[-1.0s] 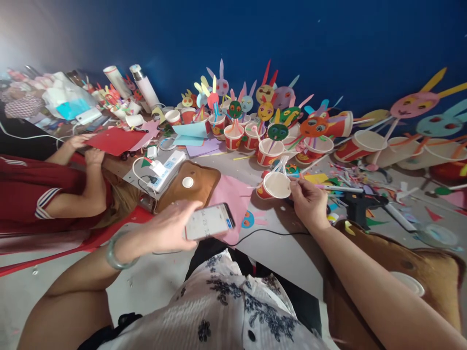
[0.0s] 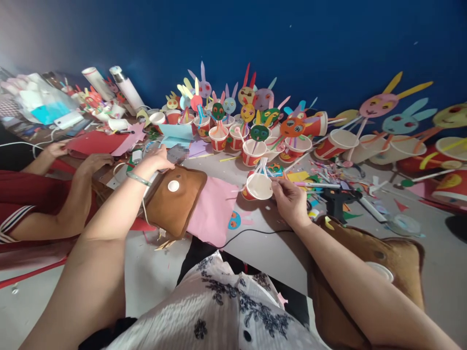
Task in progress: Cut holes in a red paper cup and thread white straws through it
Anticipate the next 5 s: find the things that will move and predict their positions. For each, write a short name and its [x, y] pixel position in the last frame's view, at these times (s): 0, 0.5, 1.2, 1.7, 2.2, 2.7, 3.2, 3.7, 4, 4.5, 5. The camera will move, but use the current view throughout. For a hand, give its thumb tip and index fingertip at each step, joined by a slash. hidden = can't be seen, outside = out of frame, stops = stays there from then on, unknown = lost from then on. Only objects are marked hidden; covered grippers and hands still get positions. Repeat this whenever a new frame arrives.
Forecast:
red paper cup with white straws: [257, 188] [258, 187] [263, 186] [276, 179] [272, 182] [274, 182] [267, 182] [263, 191] [267, 198] [268, 196] [269, 193]
left hand: [174, 168]/[166, 151] [175, 168]/[171, 151] [234, 169]/[233, 149] [262, 177]/[258, 169] [262, 182]/[263, 176] [261, 183]/[263, 182] [261, 171]/[265, 170] [267, 209]/[272, 184] [268, 216]/[276, 189] [273, 215]/[279, 189] [274, 210]/[277, 184]
right hand: [274, 182]/[267, 181] [275, 182]/[268, 182] [281, 180]/[272, 179] [294, 176]/[286, 175] [290, 178]/[283, 178] [289, 178]/[282, 178] [284, 180]/[278, 179] [274, 187]/[276, 181] [274, 187]/[277, 187] [276, 188]/[275, 189] [278, 188]/[277, 190]

